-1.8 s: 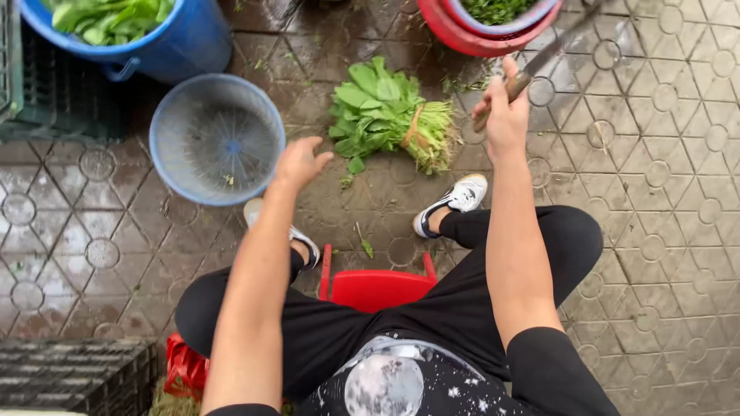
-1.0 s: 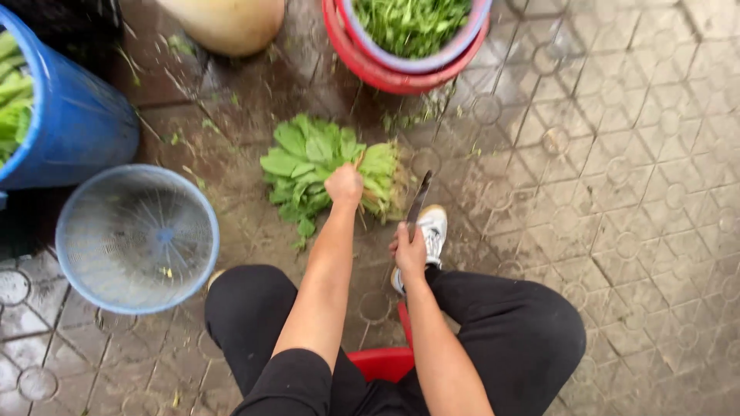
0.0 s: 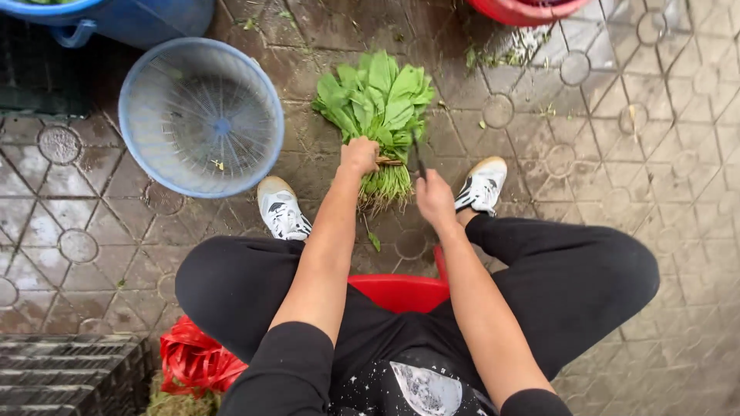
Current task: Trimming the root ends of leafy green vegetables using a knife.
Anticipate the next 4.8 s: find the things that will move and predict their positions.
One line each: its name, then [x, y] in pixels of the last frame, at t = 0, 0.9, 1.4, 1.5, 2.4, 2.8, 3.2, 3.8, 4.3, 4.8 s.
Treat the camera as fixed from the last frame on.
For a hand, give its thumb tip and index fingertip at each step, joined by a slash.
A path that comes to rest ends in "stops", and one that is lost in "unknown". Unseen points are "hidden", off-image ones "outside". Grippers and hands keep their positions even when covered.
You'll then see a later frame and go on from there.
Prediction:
knife with wooden handle: [419, 162] [403, 176] [408, 157] [405, 150] [460, 182] [419, 123] [431, 112] [485, 131] [456, 199] [446, 206]
large bundle of leafy greens with roots: [376, 121] [372, 123] [368, 130] [366, 125] [377, 92] stops
tan straw tie: [387, 162] [378, 175] [371, 196] [374, 198] [441, 57] stops
small bunch of trimmed greens: hidden hidden hidden hidden hidden hidden hidden hidden [358, 179] [387, 174]
left hand: [380, 172]/[377, 159] [324, 147]/[323, 147] [378, 177]/[346, 171] [375, 169]/[352, 172] [332, 158]/[326, 160] [307, 169]/[284, 153] [306, 194]/[295, 158] [423, 156]/[442, 114] [386, 129]/[401, 133] [425, 155]/[414, 167]
right hand: [420, 177]/[419, 175] [393, 183]/[400, 183] [380, 176]/[397, 166] [380, 175]/[399, 160] [448, 180]/[446, 179] [425, 134]/[426, 128] [419, 120]/[429, 115] [446, 147]/[450, 144] [478, 162]/[433, 177] [440, 164]/[437, 144]

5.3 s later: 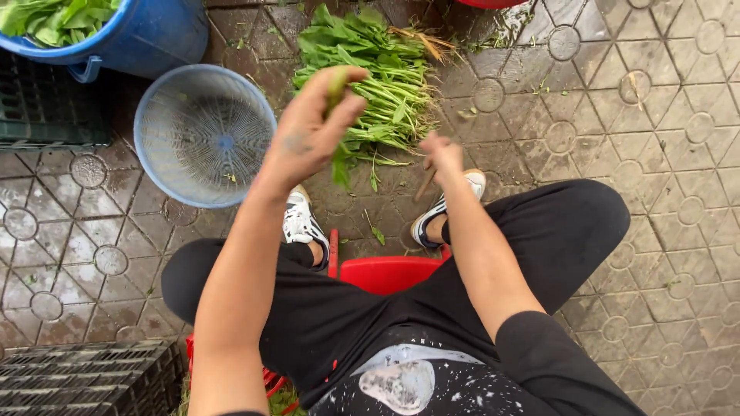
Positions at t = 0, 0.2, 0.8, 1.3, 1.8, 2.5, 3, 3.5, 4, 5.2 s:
knife with wooden handle: [430, 171] [410, 148] [441, 127] [441, 166] [454, 164] [402, 157] [409, 148] [418, 141] [464, 120] [418, 160]
small bunch of trimmed greens: [339, 121] [274, 107] [287, 119] [340, 128] [356, 146] [373, 154] [260, 74] [234, 96] [336, 121] [378, 154]
left hand: [360, 100]/[367, 76] [267, 83]/[287, 73] [346, 99]/[335, 90] [399, 122]/[397, 118] [415, 136]/[414, 131] [375, 105]/[385, 109] [218, 40]/[235, 39] [211, 41]/[233, 53] [399, 122]/[402, 115] [394, 110]/[393, 103]
right hand: [429, 132]/[423, 143] [403, 152]/[408, 145] [412, 123]/[415, 119] [446, 124]/[422, 123] [488, 115]/[468, 119] [371, 144]/[379, 138] [403, 148]/[405, 144] [409, 144]/[412, 141] [427, 109]/[429, 100] [386, 146]/[395, 131]

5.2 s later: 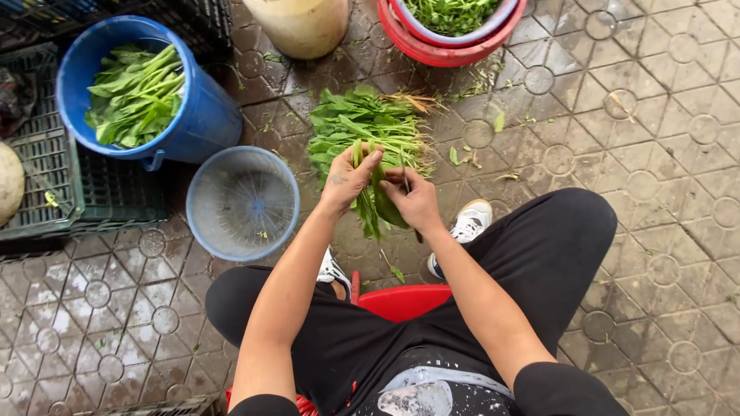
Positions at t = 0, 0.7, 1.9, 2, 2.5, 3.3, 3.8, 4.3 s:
knife with wooden handle: [408, 191] hidden [439, 163] [433, 157] [419, 207] [399, 200] [386, 196] [453, 193]
small bunch of trimmed greens: [372, 191] [365, 191] [284, 166] [305, 166] [334, 182] [359, 212] [361, 207] [287, 158]
left hand: [379, 152]/[379, 148] [366, 157]/[367, 165] [340, 140]/[337, 139] [372, 162]/[374, 155] [383, 171]/[378, 174] [390, 179]/[388, 184] [367, 162]/[369, 164] [268, 129]/[293, 149]
right hand: [378, 183]/[385, 170] [400, 159]/[392, 150] [416, 173]/[418, 164] [413, 171]/[412, 160] [406, 172]/[402, 162] [442, 147]/[447, 141] [368, 196]/[368, 191] [447, 148]/[445, 151]

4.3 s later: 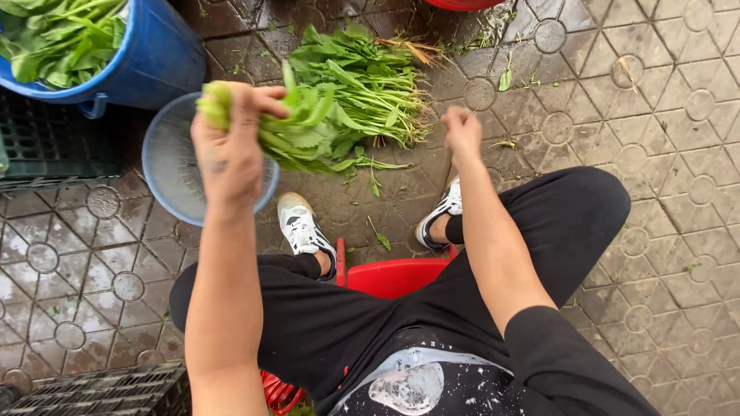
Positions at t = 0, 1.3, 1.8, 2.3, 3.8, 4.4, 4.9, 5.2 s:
knife with wooden handle: [452, 162] [439, 166] [448, 159] [433, 183] [415, 134] [445, 138] [435, 157] [431, 156]
small bunch of trimmed greens: [277, 125] [335, 145] [357, 180] [360, 181] [247, 121] [331, 139] [347, 174] [357, 178]
left hand: [253, 84]/[285, 112] [394, 133]/[385, 141] [399, 142]/[394, 155] [387, 133]/[382, 138] [264, 76]/[266, 94] [382, 136]/[381, 132] [387, 153]/[385, 157] [395, 152]/[393, 157]
right hand: [451, 110]/[447, 113] [452, 122]/[422, 121] [450, 120]/[454, 111] [402, 149]/[415, 138] [401, 144]/[402, 146] [439, 104]/[419, 110] [442, 109]/[430, 100] [401, 143]/[404, 141]

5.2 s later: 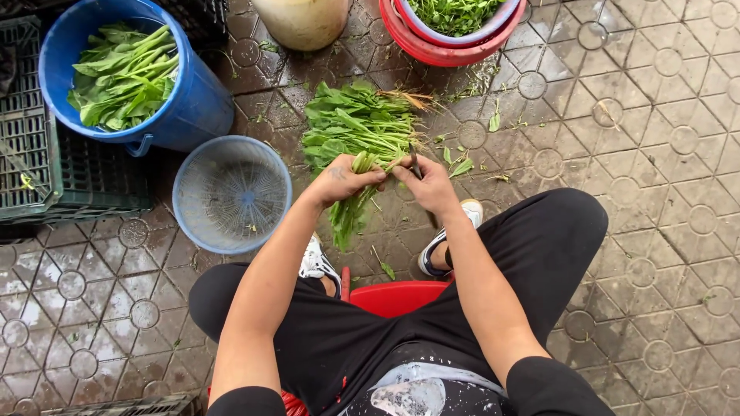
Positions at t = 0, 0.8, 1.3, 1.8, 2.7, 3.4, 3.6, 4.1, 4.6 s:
knife with wooden handle: [420, 179] [416, 171] [401, 196] [398, 194] [415, 212] [376, 177] [388, 168] [420, 143] [425, 135]
small bunch of trimmed greens: [353, 199] [348, 202] [366, 198] [362, 195] [240, 145] [205, 144] [216, 144] [235, 130] [279, 148]
left hand: [387, 175]/[385, 180] [385, 177]/[383, 181] [378, 151]/[378, 160] [351, 149]/[358, 147] [194, 115]/[210, 111] [188, 110]/[203, 118] [207, 115]/[210, 105] [243, 97]/[249, 99] [339, 138]/[343, 134]
right hand: [392, 168]/[395, 166] [392, 163]/[395, 168] [371, 180]/[381, 171] [367, 185]/[369, 178] [416, 177]/[416, 181] [363, 178]/[363, 179] [397, 173]/[396, 170] [415, 142]/[421, 149] [393, 133]/[395, 128]

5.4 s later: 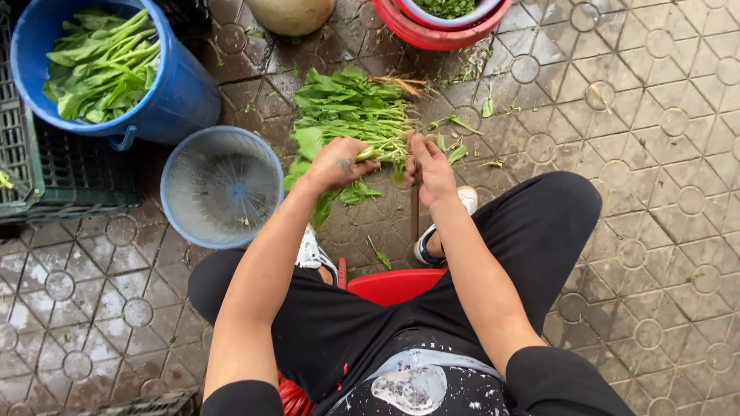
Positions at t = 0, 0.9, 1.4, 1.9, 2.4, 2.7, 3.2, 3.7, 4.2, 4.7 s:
knife with wooden handle: [415, 183] [388, 181] [415, 187] [360, 174] [409, 165] [398, 163] [399, 184] [394, 183] [382, 167] hidden
small bunch of trimmed greens: [327, 169] [350, 188] [325, 193] [322, 204] [285, 184] [343, 181] [339, 184] [355, 185] stops
left hand: [377, 165]/[370, 167] [352, 142]/[351, 140] [324, 190]/[331, 195] [301, 219]/[309, 225] [291, 150]/[294, 161] [375, 147]/[372, 148] [370, 151]/[366, 153] [367, 141]/[365, 145] [356, 139]/[360, 145] [362, 142]/[368, 154]
right hand: [414, 133]/[409, 137] [362, 173]/[364, 166] [421, 148]/[406, 153] [324, 168]/[315, 168] [382, 143]/[389, 137] [366, 157]/[381, 145] [386, 148]/[379, 133] [364, 167]/[371, 155] [358, 164]/[355, 160] [384, 107]/[360, 89]

